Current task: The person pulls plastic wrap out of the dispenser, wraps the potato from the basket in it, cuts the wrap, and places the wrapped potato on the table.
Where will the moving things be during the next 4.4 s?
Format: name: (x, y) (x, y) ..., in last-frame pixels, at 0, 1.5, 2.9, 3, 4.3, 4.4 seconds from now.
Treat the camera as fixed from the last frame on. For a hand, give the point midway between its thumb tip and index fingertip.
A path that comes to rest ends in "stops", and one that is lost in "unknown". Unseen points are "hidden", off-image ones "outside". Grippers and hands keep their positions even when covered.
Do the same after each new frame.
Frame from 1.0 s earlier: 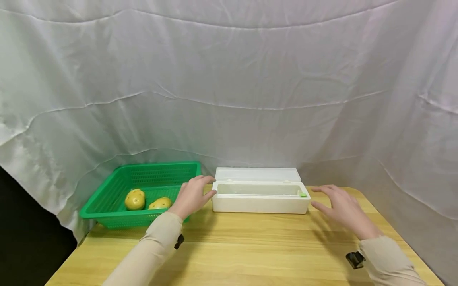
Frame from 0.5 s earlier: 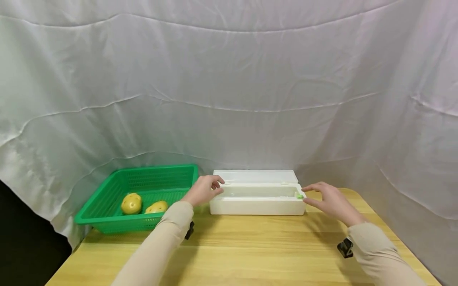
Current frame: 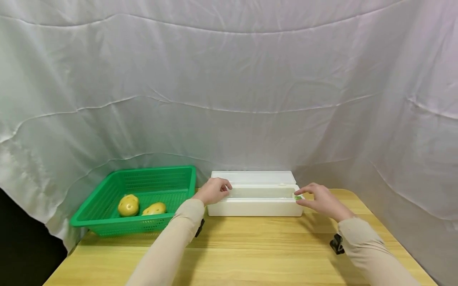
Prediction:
right hand: (296, 199) (289, 196) (277, 196) (278, 195) (294, 193) (293, 192)

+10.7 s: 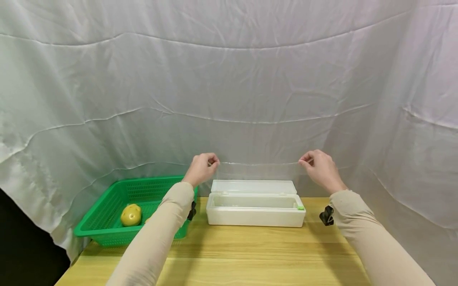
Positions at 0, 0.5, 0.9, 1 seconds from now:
left hand: (221, 165) (220, 159) (220, 154) (220, 153)
right hand: (302, 163) (303, 157) (304, 152) (304, 150)

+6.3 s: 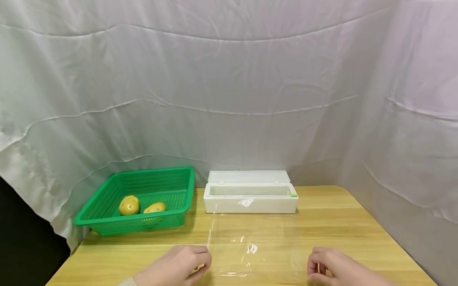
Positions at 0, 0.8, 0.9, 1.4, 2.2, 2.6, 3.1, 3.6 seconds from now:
left hand: (206, 269) (209, 278) (209, 278) (209, 278) (206, 230) (211, 217) (203, 201) (180, 186)
right hand: (311, 277) (309, 285) (310, 285) (312, 285) (305, 236) (300, 217) (293, 216) (295, 216)

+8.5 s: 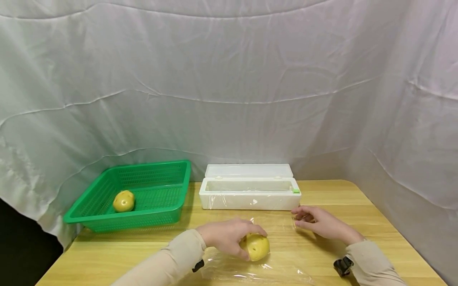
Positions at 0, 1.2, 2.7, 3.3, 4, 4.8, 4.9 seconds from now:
clear plastic wrap: (255, 238) (255, 238) (252, 238) (252, 231) stops
left hand: (259, 247) (249, 238) (206, 278) (206, 253) (207, 247) (244, 258) (244, 257)
right hand: (294, 219) (295, 220) (314, 283) (311, 261) (303, 251) (289, 248) (278, 254)

